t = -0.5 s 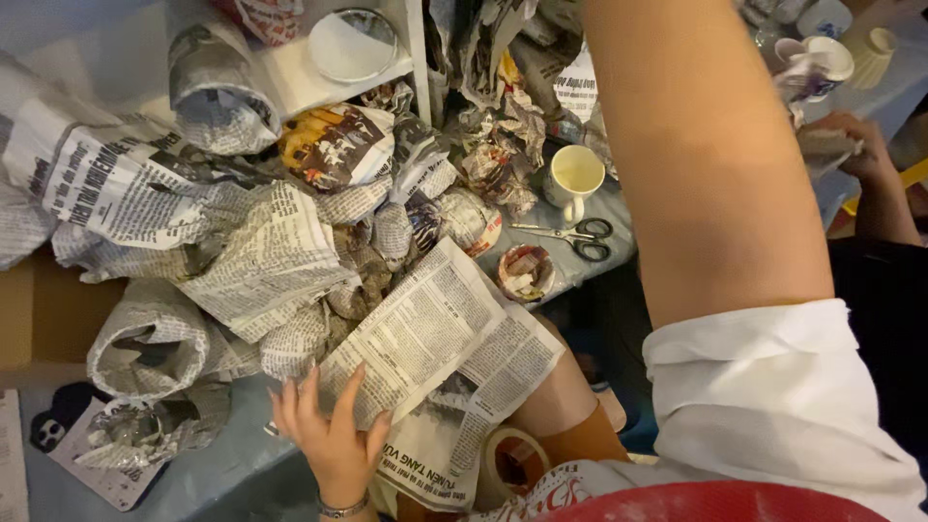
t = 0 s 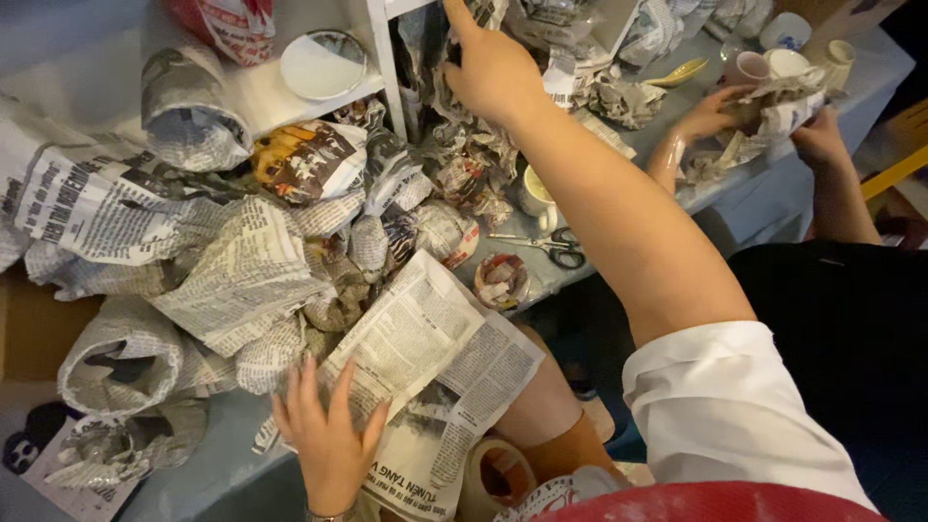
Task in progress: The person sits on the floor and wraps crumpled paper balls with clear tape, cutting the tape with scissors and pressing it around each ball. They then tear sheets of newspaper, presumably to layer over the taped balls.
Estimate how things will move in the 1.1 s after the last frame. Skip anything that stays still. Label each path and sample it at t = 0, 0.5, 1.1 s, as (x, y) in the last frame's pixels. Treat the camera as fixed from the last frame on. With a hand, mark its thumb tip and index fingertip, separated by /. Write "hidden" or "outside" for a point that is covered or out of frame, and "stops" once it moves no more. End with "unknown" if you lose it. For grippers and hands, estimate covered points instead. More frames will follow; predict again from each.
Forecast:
left hand: (386, 404)/(350, 365) (393, 373)/(362, 340) (390, 372)/(361, 341)
right hand: (438, 64)/outside (439, 21)/outside (429, 58)/outside

